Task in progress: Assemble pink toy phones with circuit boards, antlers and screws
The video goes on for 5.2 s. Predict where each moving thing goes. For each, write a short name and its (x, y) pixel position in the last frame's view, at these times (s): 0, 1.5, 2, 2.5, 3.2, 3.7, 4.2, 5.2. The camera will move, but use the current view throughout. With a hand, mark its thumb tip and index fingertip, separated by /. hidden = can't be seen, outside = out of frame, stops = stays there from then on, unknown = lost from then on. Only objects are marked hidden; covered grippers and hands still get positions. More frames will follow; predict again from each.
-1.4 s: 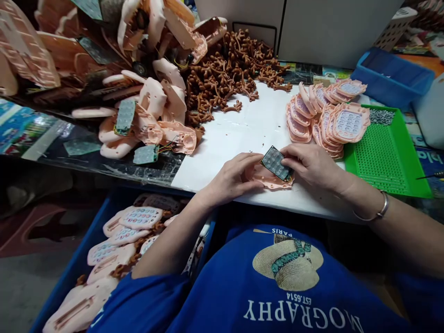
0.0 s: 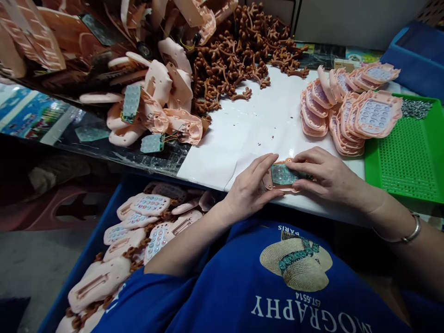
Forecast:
green circuit board: (284, 175) (285, 172) (301, 180) (301, 180) (310, 185) (314, 186) (312, 185) (303, 181)
pink toy phone back shell: (283, 179) (287, 174) (302, 182) (301, 182) (309, 186) (312, 189) (311, 188) (303, 183)
left hand: (284, 193)/(281, 157) (284, 185)/(288, 181) (309, 191)/(314, 189) (307, 190)/(313, 189) (313, 194)/(317, 190) (314, 194)/(315, 191) (313, 194)/(315, 191) (310, 191)/(317, 190)

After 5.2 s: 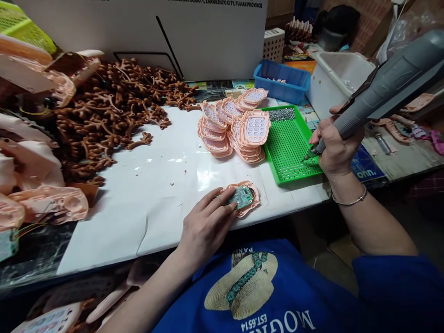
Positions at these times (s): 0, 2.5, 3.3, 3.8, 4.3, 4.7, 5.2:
green circuit board: (242, 198) (246, 193) (224, 200) (230, 196) (237, 193) stops
pink toy phone back shell: (243, 200) (246, 196) (224, 201) (224, 201) (238, 196) stops
gray electric screwdriver: (378, 93) (303, 140) (309, 122) (313, 111) stops
brown plastic antlers: hidden hidden (162, 123) (226, 175) (234, 183) stops
left hand: (234, 212)/(237, 209) (225, 224)/(231, 208) (158, 128)/(164, 131) (233, 201)/(233, 188) (229, 208)/(231, 197) stops
right hand: (320, 120)/(331, 113) (244, 153)/(254, 116) unknown

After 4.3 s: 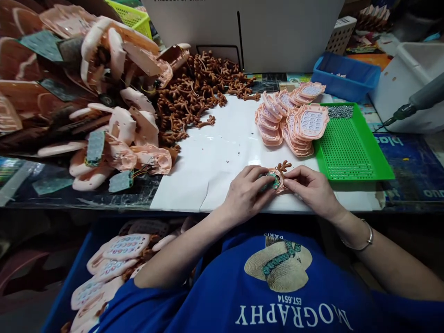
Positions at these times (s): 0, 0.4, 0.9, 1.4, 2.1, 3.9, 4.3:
pink toy phone back shell: (275, 184) (275, 185) (277, 187) (280, 186) (281, 187) (276, 155) (286, 170)
brown plastic antlers: (283, 168) (283, 169) (281, 170) (283, 179) (285, 182) hidden (272, 137)
pink toy phone keypad shell: (312, 122) (312, 122) (312, 122) (312, 122) (312, 122) hidden (295, 158)
left hand: (276, 190)/(278, 181) (277, 189)/(276, 182) (276, 190)/(276, 182) (276, 191)/(275, 183) (276, 191)/(275, 183) (280, 159)/(280, 149) (278, 164)/(289, 150)
right hand: (283, 181)/(284, 180) (282, 180)/(284, 182) (280, 178)/(285, 175) (280, 172)/(278, 168) (279, 173)/(278, 173) unknown

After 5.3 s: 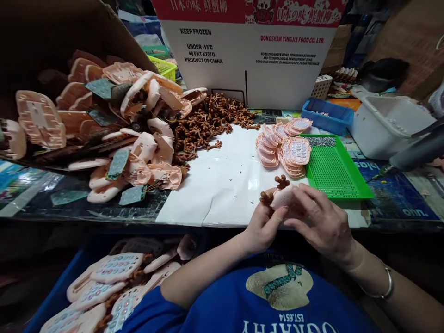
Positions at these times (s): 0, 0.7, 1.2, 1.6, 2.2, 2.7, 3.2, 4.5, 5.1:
pink toy phone back shell: (283, 198) (286, 192) (286, 200) (280, 196) (285, 204) (292, 203) (296, 204) (287, 219) (285, 220)
brown plastic antlers: (273, 190) (271, 181) (270, 194) (265, 189) (279, 196) (285, 192) (289, 193) (275, 184) (275, 184)
pink toy phone keypad shell: (288, 190) (279, 185) (280, 196) (275, 191) (281, 195) (285, 193) (288, 196) (278, 224) (278, 225)
left hand: (286, 209)/(289, 189) (282, 202)/(281, 179) (284, 228)/(280, 180) (279, 212)/(280, 180) (284, 213)/(288, 190) (286, 210)/(289, 193) (296, 209)/(294, 196) (273, 182)/(297, 186) (266, 182)/(298, 190)
right hand: (290, 214)/(292, 188) (283, 210)/(288, 176) (288, 216)/(289, 181) (283, 211)/(286, 182) (290, 198)/(291, 194) (297, 199)/(293, 196) (302, 203)/(297, 198) (290, 254)/(276, 194) (288, 243)/(276, 201)

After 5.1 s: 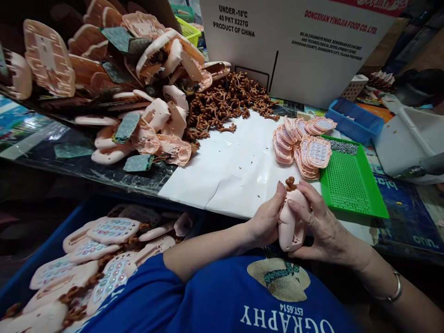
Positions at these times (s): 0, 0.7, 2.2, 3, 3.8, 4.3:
pink toy phone back shell: (294, 222) (292, 220) (296, 218) (302, 215) (296, 209) (282, 211)
brown plastic antlers: (290, 183) (291, 188) (299, 203) (304, 200) (293, 190) (285, 173)
pink toy phone keypad shell: (283, 225) (281, 224) (298, 205) (303, 204) (293, 196) (275, 211)
left hand: (282, 179)/(312, 194) (282, 182)/(312, 197) (297, 222)/(300, 206) (299, 215)/(300, 207) (288, 204)/(289, 196) (284, 183)/(285, 188)
right hand: (290, 245)/(290, 202) (286, 235)/(289, 211) (301, 212)/(298, 199) (309, 213)/(307, 209) (309, 210)/(305, 209) unknown

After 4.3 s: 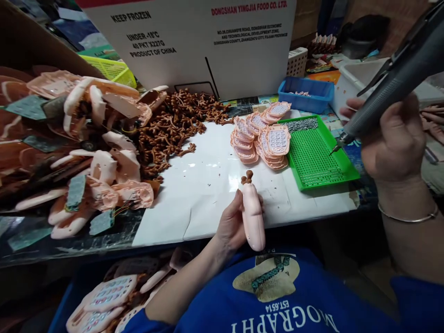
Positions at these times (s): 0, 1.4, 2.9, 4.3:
pink toy phone back shell: (255, 216) (287, 203) (286, 204) (288, 209)
gray electric screwdriver: hidden (431, 97) (386, 117) (428, 105)
brown plastic antlers: (247, 177) (287, 173) (283, 174) (285, 178)
left hand: (245, 189)/(254, 191) (297, 193)/(293, 188) (297, 188)/(288, 181) (293, 199)/(290, 190)

